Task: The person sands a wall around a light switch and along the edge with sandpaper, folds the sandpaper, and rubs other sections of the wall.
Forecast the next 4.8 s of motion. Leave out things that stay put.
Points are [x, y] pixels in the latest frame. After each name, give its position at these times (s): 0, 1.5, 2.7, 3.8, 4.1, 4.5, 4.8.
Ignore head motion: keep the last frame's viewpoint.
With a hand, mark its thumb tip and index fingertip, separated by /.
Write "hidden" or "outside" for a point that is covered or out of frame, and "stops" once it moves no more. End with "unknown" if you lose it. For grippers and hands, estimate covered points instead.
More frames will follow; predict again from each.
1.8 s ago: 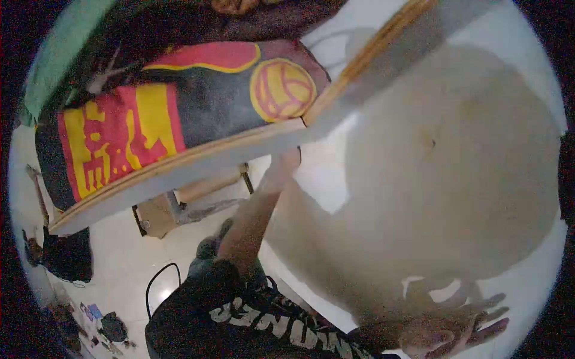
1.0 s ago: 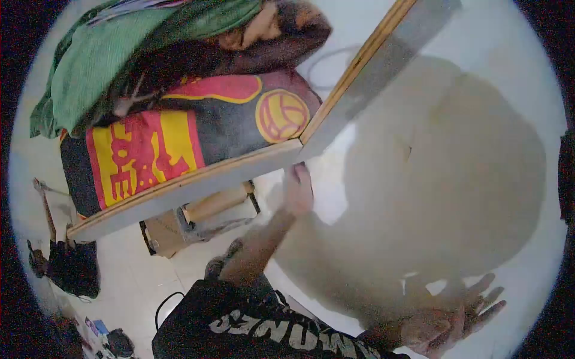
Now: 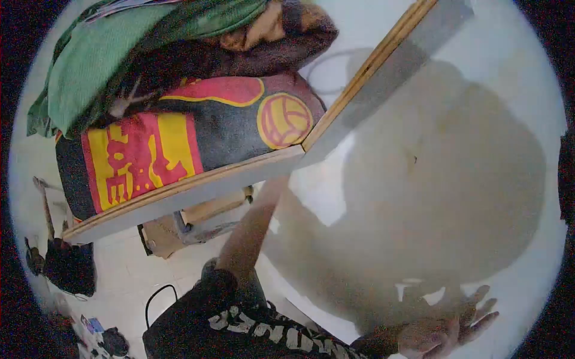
reddish-brown sandpaper sheet: hidden [265, 195] [282, 198] [314, 210] [314, 174] [316, 170] [332, 202]
left hand: [292, 162]/[283, 156] [268, 182]/[268, 182] [287, 202]/[294, 201] [316, 197]/[314, 187] [328, 181]/[327, 173] [327, 167]/[329, 165] [351, 241]/[355, 222]
right hand: [465, 322]/[492, 315] [461, 317]/[486, 309] [482, 317]/[504, 303] [470, 353]/[494, 336] [488, 329]/[508, 309] [483, 331]/[504, 310] [480, 328]/[500, 306]

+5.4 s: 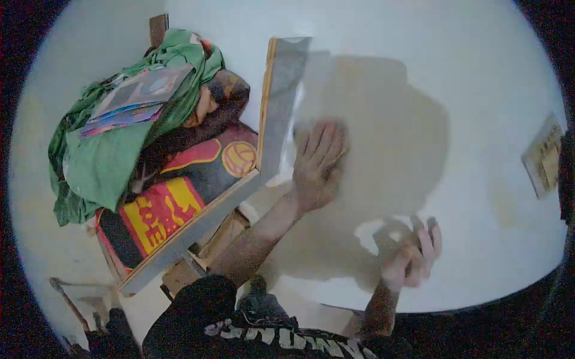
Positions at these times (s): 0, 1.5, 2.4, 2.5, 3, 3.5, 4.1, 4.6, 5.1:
reddish-brown sandpaper sheet: [322, 137] [361, 18] [329, 70] [312, 109] [302, 123] [261, 285] outside outside outside
left hand: [336, 165]/[337, 131] [383, 57]/[383, 19] [343, 101]/[337, 60] [323, 134]/[317, 99] [311, 145]/[301, 118] [263, 285]/[262, 275] outside outside outside
right hand: [404, 248]/[407, 237] [350, 293]/[347, 291] [352, 313]/[355, 315] [350, 317]/[353, 319] [361, 334]/[364, 335] [340, 356]/[343, 356] outside outside outside

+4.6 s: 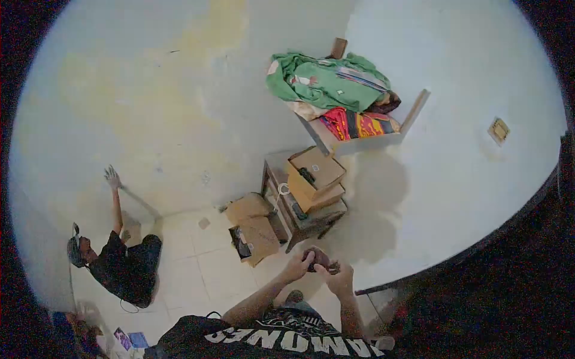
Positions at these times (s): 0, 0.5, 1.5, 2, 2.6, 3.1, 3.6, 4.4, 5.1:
reddish-brown sandpaper sheet: [315, 259] [323, 260] [389, 228] [484, 192] [485, 196] [475, 164] [332, 253] [282, 239] [287, 265]
left hand: [313, 251]/[317, 252] [321, 253]/[323, 259] [388, 224]/[383, 225] [392, 215]/[391, 218] [391, 216]/[391, 220] [373, 217]/[373, 220] [302, 236]/[306, 239] [276, 237]/[276, 237] [272, 268]/[272, 270]
right hand: [319, 268]/[327, 265] [320, 264]/[325, 258] [394, 231]/[391, 228] [477, 201]/[481, 192] [476, 200]/[484, 188] [467, 170]/[472, 158] [330, 263]/[325, 255] [284, 240]/[281, 240] [286, 264]/[286, 261]

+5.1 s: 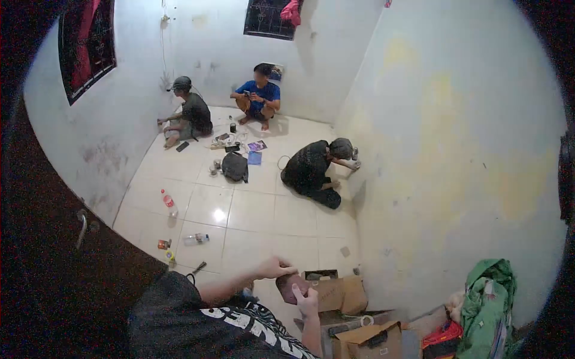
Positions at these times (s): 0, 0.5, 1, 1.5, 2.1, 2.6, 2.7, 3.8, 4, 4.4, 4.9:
reddish-brown sandpaper sheet: [292, 287] [279, 243] [288, 217] [262, 164] [241, 178] [225, 193] [211, 207] [218, 215] [224, 216] [247, 204] [244, 203]
left hand: [295, 270]/[292, 272] [278, 235]/[286, 236] [284, 211]/[289, 221] [260, 152]/[263, 158] [229, 165]/[230, 171] [215, 178]/[220, 183] [202, 191]/[211, 195] [227, 218]/[227, 205] [224, 219]/[223, 207] [243, 194]/[244, 194] [247, 209]/[237, 206]
right hand: [294, 285]/[296, 288] [282, 240]/[287, 244] [281, 218]/[289, 211] [267, 174]/[265, 166] [256, 182]/[243, 177] [237, 204]/[232, 198] [223, 218]/[221, 215] [235, 234]/[238, 233] [245, 220]/[249, 217] [258, 211]/[253, 204] [265, 211]/[258, 209]

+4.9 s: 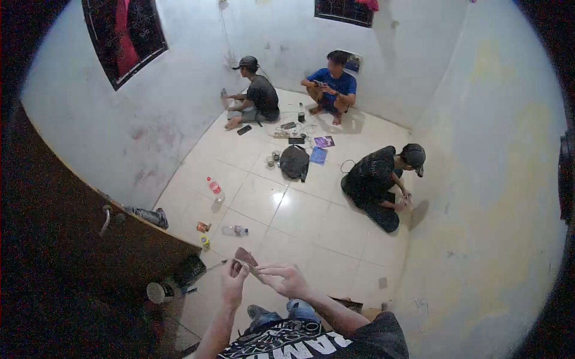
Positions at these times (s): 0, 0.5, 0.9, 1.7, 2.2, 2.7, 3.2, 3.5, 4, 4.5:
reddish-brown sandpaper sheet: [245, 259] [231, 289] [219, 288] [170, 337] [179, 334] [194, 324] [197, 325] [195, 325] [191, 335] [185, 354]
left hand: [248, 266]/[243, 255] [237, 287]/[238, 285] [193, 265]/[215, 270] [169, 333]/[178, 331] [164, 325]/[175, 328] [185, 312]/[190, 317] [174, 310]/[185, 316] [173, 314]/[185, 317] [164, 324]/[181, 328] [177, 344]/[191, 353]
right hand: [262, 280]/[257, 273] [244, 312]/[241, 302] [230, 315]/[232, 294] [214, 338]/[213, 329] [209, 348]/[201, 325] [213, 338]/[207, 320] [218, 334]/[216, 326] [218, 335]/[220, 329] [215, 345]/[212, 340] outside/[209, 358]

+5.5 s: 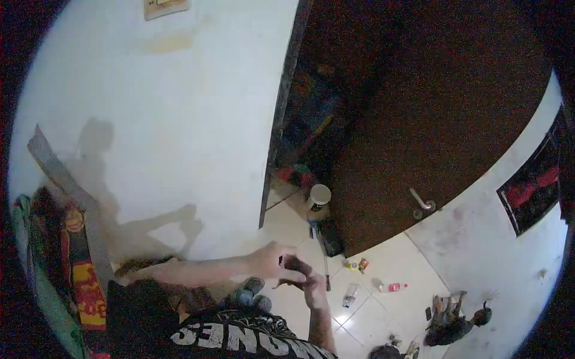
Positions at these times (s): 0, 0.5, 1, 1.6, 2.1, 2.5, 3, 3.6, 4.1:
reddish-brown sandpaper sheet: [295, 268] [283, 274] [244, 200] [260, 93] [217, 56] [239, 75] [214, 88] [135, 107] [84, 109]
left hand: [304, 280]/[301, 270] [278, 299]/[293, 276] [144, 148]/[145, 146] [72, 163]/[76, 163] [67, 188]/[63, 182] [50, 206]/[43, 200] [59, 210]/[50, 206] [55, 192]/[55, 188] [52, 188]/[53, 182]
right hand: [306, 277]/[292, 273] [284, 287]/[269, 257] [247, 215]/[242, 189] [242, 94]/[264, 64] [188, 79]/[209, 47] [229, 97]/[229, 64] [210, 110]/[201, 82] [128, 133]/[121, 107] [87, 136]/[68, 123]

